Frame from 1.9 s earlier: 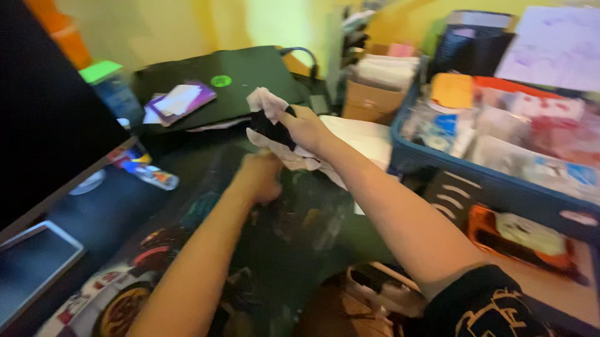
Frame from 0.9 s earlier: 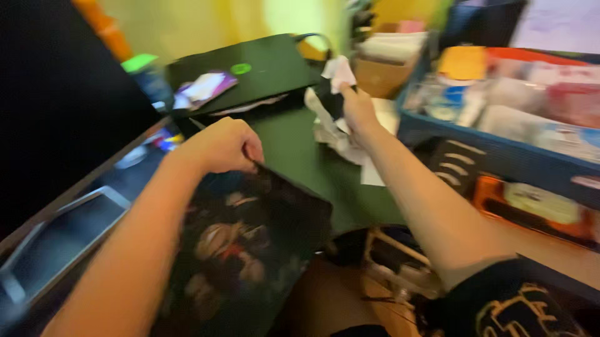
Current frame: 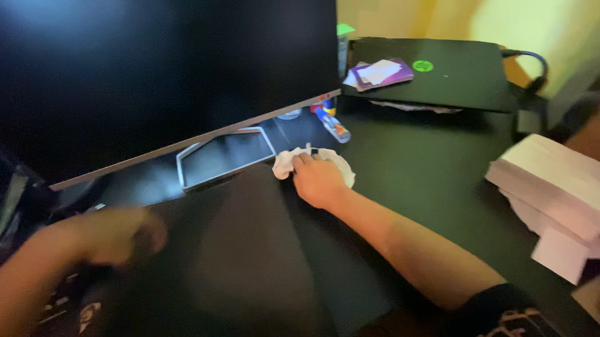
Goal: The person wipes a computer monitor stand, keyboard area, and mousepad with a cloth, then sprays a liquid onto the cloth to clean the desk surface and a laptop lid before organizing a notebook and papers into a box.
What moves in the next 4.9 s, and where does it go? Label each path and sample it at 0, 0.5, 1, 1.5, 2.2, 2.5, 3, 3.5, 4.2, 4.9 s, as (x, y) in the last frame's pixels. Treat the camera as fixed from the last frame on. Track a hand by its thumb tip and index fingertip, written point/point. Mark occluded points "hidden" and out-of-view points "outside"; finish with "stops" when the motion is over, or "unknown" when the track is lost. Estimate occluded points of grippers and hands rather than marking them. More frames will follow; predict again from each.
white and black cloth: (317, 163) (290, 138) (295, 144) (413, 149) (377, 125) (358, 164) (487, 172) (420, 195) (407, 165) (407, 165)
large printed mousepad with black underside: (225, 262) (196, 235) (193, 229) (190, 266) stops
small clear spray bottle with blue top: (333, 125) (333, 125) (333, 125) (333, 125) (314, 129) (304, 141) (308, 152) (307, 166) (312, 161) (297, 179)
small clear bottle cap: (320, 112) (320, 112) (320, 112) (320, 112) (317, 122) (307, 122) (311, 119) (308, 120) (319, 127) hidden
left hand: (145, 230)/(171, 230) (238, 210)/(252, 198) (262, 209)/(276, 207) (279, 192)/(280, 190) (319, 143)/(310, 131) (307, 146)/(291, 132) (308, 162)/(303, 148) (309, 144)/(313, 140) (318, 143)/(323, 142) (307, 164)/(306, 172)
right hand: (297, 174)/(300, 166) (274, 145)/(277, 142) (291, 157)/(280, 151) (417, 149)/(415, 148) (359, 129)/(361, 129) (360, 176)/(347, 167) (494, 167)/(492, 176) (416, 195)/(409, 193) (365, 152)/(363, 144) (337, 96)/(348, 113)

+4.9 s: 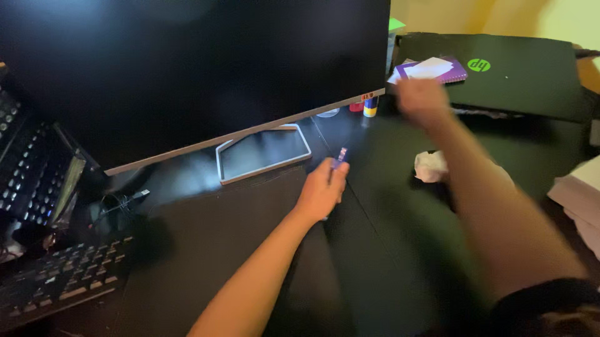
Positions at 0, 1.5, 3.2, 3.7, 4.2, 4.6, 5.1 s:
white and black cloth: (448, 170) (402, 159) (171, 264) (376, 166) (383, 159) (392, 140) (388, 135)
large printed mousepad with black underside: (220, 257) (220, 257) (118, 329) (118, 307) stops
small clear spray bottle with blue top: (334, 180) (304, 162) (155, 154) (221, 190) (237, 201) (228, 204) (215, 207)
left hand: (347, 165)/(344, 173) (326, 146)/(303, 177) (157, 89)/(177, 143) (245, 158)/(231, 188) (269, 161)/(255, 191) (294, 186)/(269, 217) (285, 213)/(255, 239)
right hand: (384, 94)/(394, 112) (384, 159)/(384, 148) (187, 248)/(186, 245) (388, 129)/(383, 131) (394, 124)/(387, 127) (404, 115)/(402, 116) (398, 113)/(405, 111)

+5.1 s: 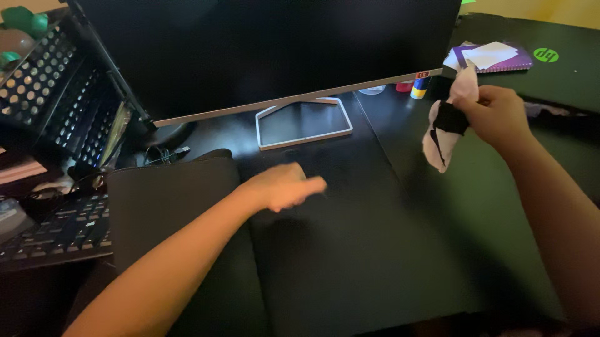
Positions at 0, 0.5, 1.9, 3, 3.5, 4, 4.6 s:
white and black cloth: (448, 120) (413, 151) (362, 154) (342, 178) (447, 201) (590, 232) (587, 237)
small clear spray bottle with blue top: (262, 168) (250, 169) (233, 162) (282, 154) (338, 160) (407, 173) (424, 182)
left hand: (326, 184)/(294, 204) (304, 124)/(282, 159) (267, 99)/(256, 143) (323, 102)/(303, 143) (393, 113)/(361, 147) (454, 146)/(418, 170) (489, 147)/(452, 172)
right hand: (459, 101)/(465, 101) (403, 138)/(406, 123) (329, 164)/(331, 139) (299, 203)/(298, 175) (467, 231)/(463, 212) (551, 211)/(554, 204) (558, 210)/(568, 199)

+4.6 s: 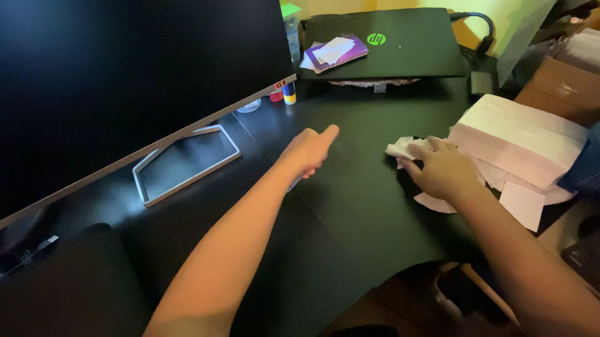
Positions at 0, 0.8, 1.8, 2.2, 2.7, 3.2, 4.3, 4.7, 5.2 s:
white and black cloth: (429, 172) (445, 167) (395, 128) (296, 149) (343, 119) (298, 129) (289, 163) (285, 160) (428, 196)
small clear spray bottle with blue top: (300, 176) (332, 202) (233, 181) (223, 180) (223, 174) (204, 186) (189, 195) (185, 194) (240, 194)
small clear bottle cap: (380, 88) (380, 88) (380, 88) (380, 88) (344, 84) hidden hidden (252, 99) (252, 99)
left hand: (337, 127)/(319, 159) (355, 192)/(321, 211) (266, 128)/(243, 166) (251, 127)/(242, 166) (243, 117)/(235, 159) (225, 132)/(216, 171) (206, 136)/(204, 177) (194, 130)/(197, 178) (269, 142)/(253, 179)
right hand: (405, 159)/(410, 147) (426, 144)/(429, 150) (371, 145)/(375, 124) (270, 163)/(264, 148) (310, 120)/(321, 102) (272, 133)/(269, 118) (266, 176)/(252, 158) (259, 174)/(245, 153) (399, 199)/(385, 178)

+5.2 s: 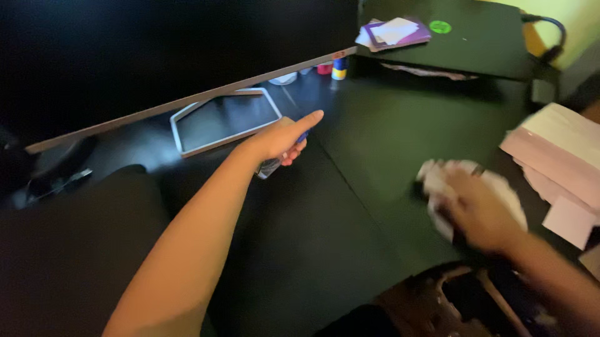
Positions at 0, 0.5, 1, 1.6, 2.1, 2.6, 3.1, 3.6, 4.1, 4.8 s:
white and black cloth: (471, 200) (402, 226) (436, 155) (355, 201) (306, 259) (225, 166) (244, 304) (248, 183) (312, 198) (370, 278)
small clear spray bottle with blue top: (278, 160) (287, 157) (289, 155) (256, 144) (215, 145) (154, 150) (165, 151) (176, 150) (211, 156) (253, 127)
left hand: (318, 114)/(293, 148) (327, 112)/(302, 148) (328, 109)/(301, 146) (292, 91)/(270, 134) (245, 87)/(233, 131) (177, 70)/(176, 129) (194, 80)/(188, 131) (204, 79)/(198, 131) (233, 98)/(225, 145) (269, 95)/(262, 124)
right hand: (439, 198)/(427, 174) (372, 248)/(356, 209) (399, 143)/(401, 127) (338, 215)/(320, 196) (300, 300)/(258, 271) (187, 179)/(182, 165) outside/(195, 321) (224, 209)/(219, 190) (292, 219)/(278, 192) (381, 299)/(359, 287)

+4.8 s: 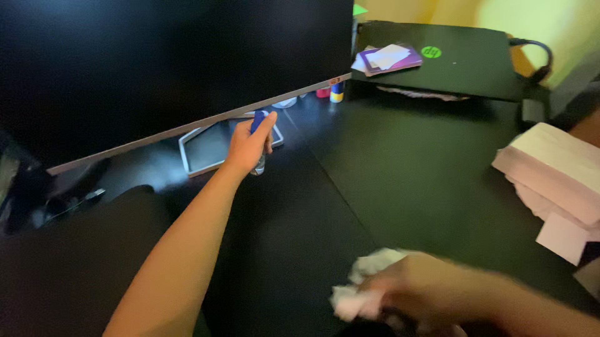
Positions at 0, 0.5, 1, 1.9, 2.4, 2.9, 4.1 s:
white and black cloth: (377, 284) (454, 169) (346, 124) (360, 189) (314, 199) (330, 280) (420, 142)
small clear spray bottle with blue top: (259, 145) (284, 145) (281, 141) (281, 144) (263, 138) (245, 141) (282, 150)
left hand: (274, 116)/(267, 142) (302, 117)/(294, 142) (288, 118)/(287, 141) (287, 113)/(286, 140) (269, 102)/(268, 131) (246, 104)/(251, 134) (288, 121)/(287, 147)
right hand: (388, 303)/(367, 293) (416, 164)/(416, 142) (320, 138)/(318, 127) (336, 214)/(324, 192) (296, 213)/(276, 188) (322, 306)/(297, 286) (390, 143)/(401, 124)

